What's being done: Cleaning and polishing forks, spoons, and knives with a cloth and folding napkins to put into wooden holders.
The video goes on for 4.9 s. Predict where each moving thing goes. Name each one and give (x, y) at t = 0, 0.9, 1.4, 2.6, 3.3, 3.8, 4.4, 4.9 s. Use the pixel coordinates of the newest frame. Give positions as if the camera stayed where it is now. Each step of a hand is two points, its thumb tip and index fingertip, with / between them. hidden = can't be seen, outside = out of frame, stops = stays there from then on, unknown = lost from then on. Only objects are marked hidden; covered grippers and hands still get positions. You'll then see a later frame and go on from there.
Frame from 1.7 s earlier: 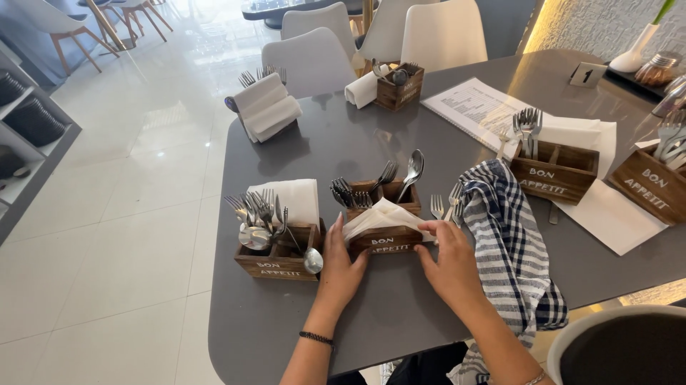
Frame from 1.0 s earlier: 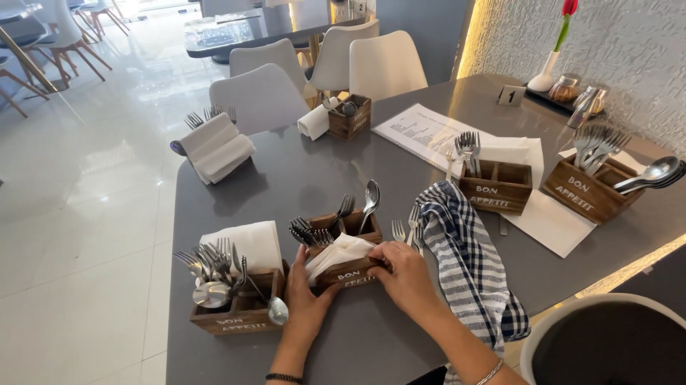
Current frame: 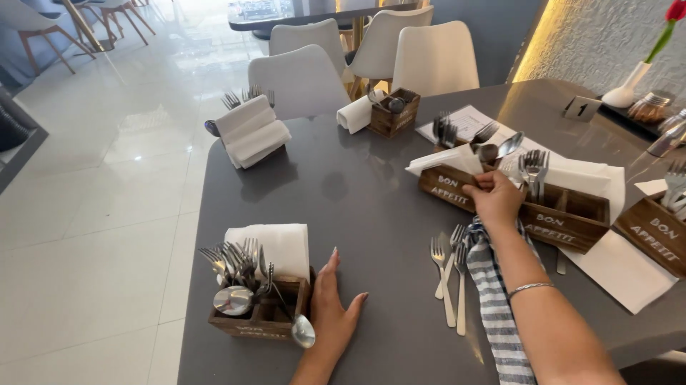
wooden Bon Appetit holder: (263, 310) (263, 310) (263, 310) (311, 297) (309, 295) (315, 294) (319, 285) (315, 298)
steel spoon: (294, 318) (277, 321) (394, 301) outside stops
steel spoon: hidden hidden hidden (396, 291) hidden hidden outside outside
steel spoon: hidden hidden hidden hidden hidden (333, 241) (405, 284) (408, 296)
bunch of steel forks: (238, 267) (238, 267) (238, 267) (238, 267) (290, 257) (291, 266) (305, 276) (277, 267)
left hand: (364, 294)/(333, 250) (355, 340)/(360, 316) (251, 304)/(183, 271) (278, 291)/(244, 265) (296, 272)/(278, 266) (292, 271)/(278, 267) (327, 293)/(292, 260) (295, 244)/(294, 244)
right hand: (465, 186)/(478, 179) (305, 311)/(293, 301) (408, 267)/(408, 257) (430, 233)/(444, 219) (313, 269)/(317, 249) (335, 226)/(334, 227) (407, 284)/(405, 272) (359, 295)/(359, 274)

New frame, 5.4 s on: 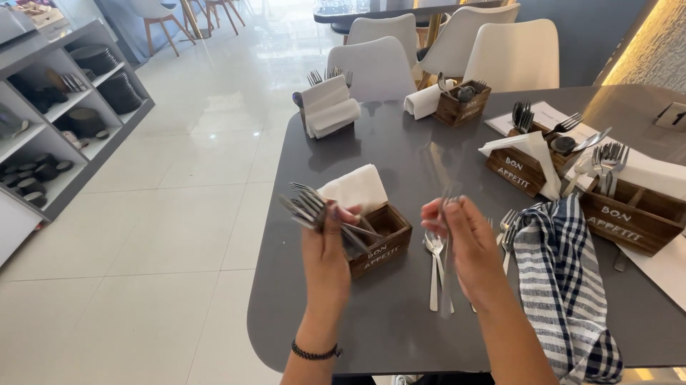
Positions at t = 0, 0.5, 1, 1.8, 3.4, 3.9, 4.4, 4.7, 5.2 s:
wooden Bon Appetit holder: (375, 238) (375, 238) (375, 238) (375, 238) (371, 241) (370, 280) (365, 267) (332, 258) (335, 251)
checkered cloth: (563, 283) (563, 283) (563, 283) (563, 283) (563, 283) (563, 283) (566, 303) (543, 305) (419, 318)
bunch of steel forks: (327, 219) (428, 235) (459, 236) stops
steel fork: (446, 246) (447, 266) (478, 227) hidden hidden hidden hidden hidden hidden
left hand: (331, 210)/(346, 216) (434, 236)/(448, 236) (464, 294)/(452, 260) (442, 258)/(453, 243) (322, 262)/(320, 239) (302, 268)/(353, 239) (304, 264)/(353, 239) (271, 261)/(318, 234) (304, 248)/(319, 232)
right hand: (452, 203)/(430, 209) (444, 257)/(443, 243) (474, 224)/(482, 222) (509, 244)/(503, 236) (394, 265)/(405, 249) (560, 282)/(588, 269) (618, 310)/(628, 274) (593, 298)/(580, 286) (360, 342)/(353, 332)

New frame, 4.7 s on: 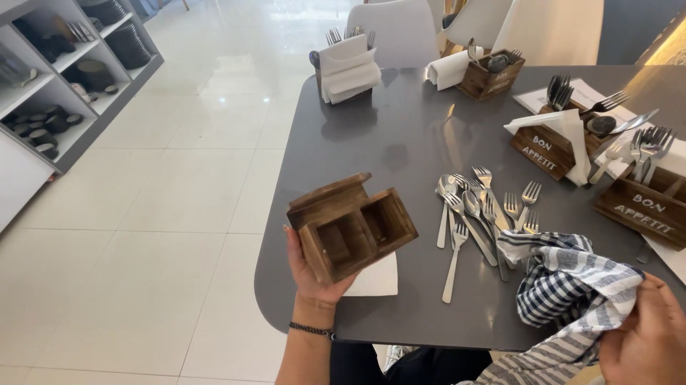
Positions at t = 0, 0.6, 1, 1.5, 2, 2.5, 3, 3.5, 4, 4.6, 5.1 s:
wooden Bon Appetit holder: (352, 229) (353, 222) (415, 155) (370, 182) (364, 239) (377, 242) (384, 244) (382, 240) (392, 234) (385, 238) (381, 222)
checkered cloth: (573, 294) (433, 296) (439, 298) (440, 298) (435, 291) (410, 296) (408, 303) (403, 304) (428, 289) (413, 301) (411, 271)
left hand: (289, 226)/(338, 204) (323, 217)/(338, 202) (439, 189)/(424, 116) (349, 180)/(346, 150) (307, 216)/(353, 201) (348, 237)/(382, 210) (350, 236)/(381, 209) (347, 229)/(380, 202) (358, 232)/(391, 204) (352, 223)/(386, 203) (343, 218)/(365, 197)
right hand: (624, 292)/(611, 279) (372, 314)/(366, 304) (372, 313)/(370, 304) (377, 302)/(376, 295) (502, 237)/(479, 231) (389, 308)/(408, 271) (387, 290)/(394, 263) (398, 293)/(408, 277) (358, 288)/(383, 281) (382, 288)/(388, 275) (382, 251)/(386, 244)

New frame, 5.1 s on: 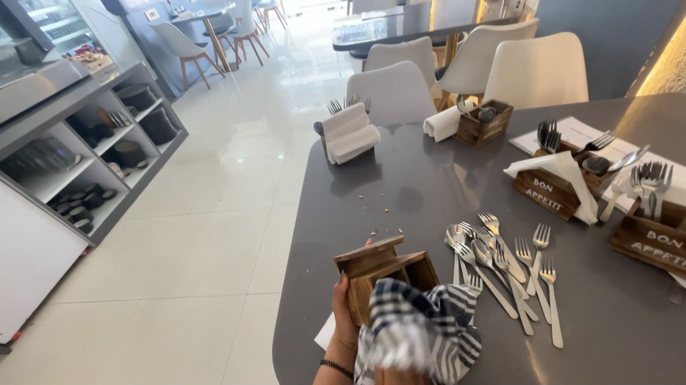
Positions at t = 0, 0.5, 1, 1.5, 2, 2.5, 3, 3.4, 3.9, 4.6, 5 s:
wooden Bon Appetit holder: (384, 278) (376, 287) (375, 288) (376, 292) (377, 291) (380, 289) (383, 286) (382, 285) (383, 286) (387, 290) (383, 285)
checkered cloth: (418, 329) (440, 302) (439, 276) (450, 293) (443, 305) (443, 312) (443, 316) (435, 323) (432, 330) (490, 322) (495, 357)
left hand: (346, 277)/(367, 254) (348, 279)/(375, 251) (347, 279)/(372, 248) (343, 281)/(372, 247) (346, 281)/(375, 248) (347, 282)/(376, 250) (350, 278)/(384, 270) stops
right hand: (386, 310)/(391, 301) (433, 274)/(431, 261) (426, 247)/(427, 239) (421, 292)/(425, 281) (413, 318)/(407, 291) (415, 343)/(415, 334) (404, 339)/(404, 328) (380, 351)/(389, 328) (372, 357)/(385, 329) (542, 318)/(539, 297) (453, 335)/(449, 325)

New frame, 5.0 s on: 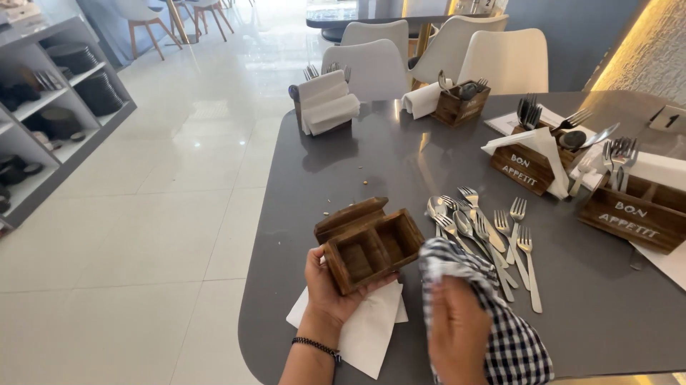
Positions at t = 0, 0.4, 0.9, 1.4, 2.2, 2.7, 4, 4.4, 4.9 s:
wooden Bon Appetit holder: (370, 246) (372, 251) (371, 247) (381, 262) (400, 245) (397, 244) (382, 248) (374, 226) (387, 232)
checkered cloth: (480, 310) (452, 298) (435, 289) (453, 291) (445, 294) (455, 279) (446, 294) (392, 294) (424, 283)
left hand: (328, 244)/(367, 232) (328, 244)/(366, 235) (331, 244)/(367, 235) (336, 248)/(371, 241) (361, 257)/(382, 250) (368, 256)/(385, 236) (331, 242)/(358, 237) (335, 251)/(350, 241) (347, 246)/(366, 240)
right hand: (440, 291)/(435, 283) (407, 308)/(404, 299) (373, 316)/(385, 284) (440, 294)/(446, 266) (386, 275)/(396, 256) (372, 300)/(384, 261) (463, 249)/(453, 232) (327, 303)/(359, 262) (364, 287)/(394, 248)

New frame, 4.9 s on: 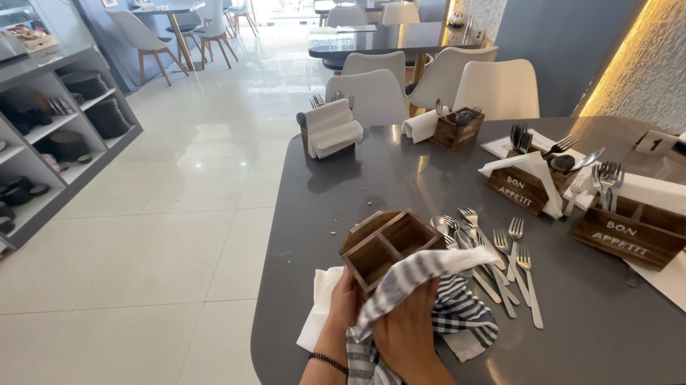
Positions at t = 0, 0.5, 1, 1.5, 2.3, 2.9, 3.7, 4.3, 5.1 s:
wooden Bon Appetit holder: (390, 251) (399, 250) (408, 270) (417, 280) (426, 275) (439, 281) (435, 276) stops
checkered cloth: (429, 299) (431, 303) (440, 312) (435, 330) (443, 347) (442, 362) (465, 345) stops
single white napkin: hidden hidden hidden hidden hidden hidden (352, 312) (356, 342) (354, 359)
left hand: (352, 266)/(370, 259) (363, 265)/(366, 250) (362, 267)/(375, 251) (379, 272)/(377, 236) (438, 291)/(442, 273) (431, 291)/(422, 260) (314, 318)/(292, 298) (328, 326)/(290, 294) (305, 338)/(314, 331)
right hand: (371, 304)/(399, 266) (368, 300)/(426, 253) (461, 281)/(467, 261) (473, 277)/(457, 269) (484, 289)/(475, 296) (512, 345)/(505, 313) (410, 346)/(402, 325) (401, 358)/(398, 348) (413, 345)/(413, 348)

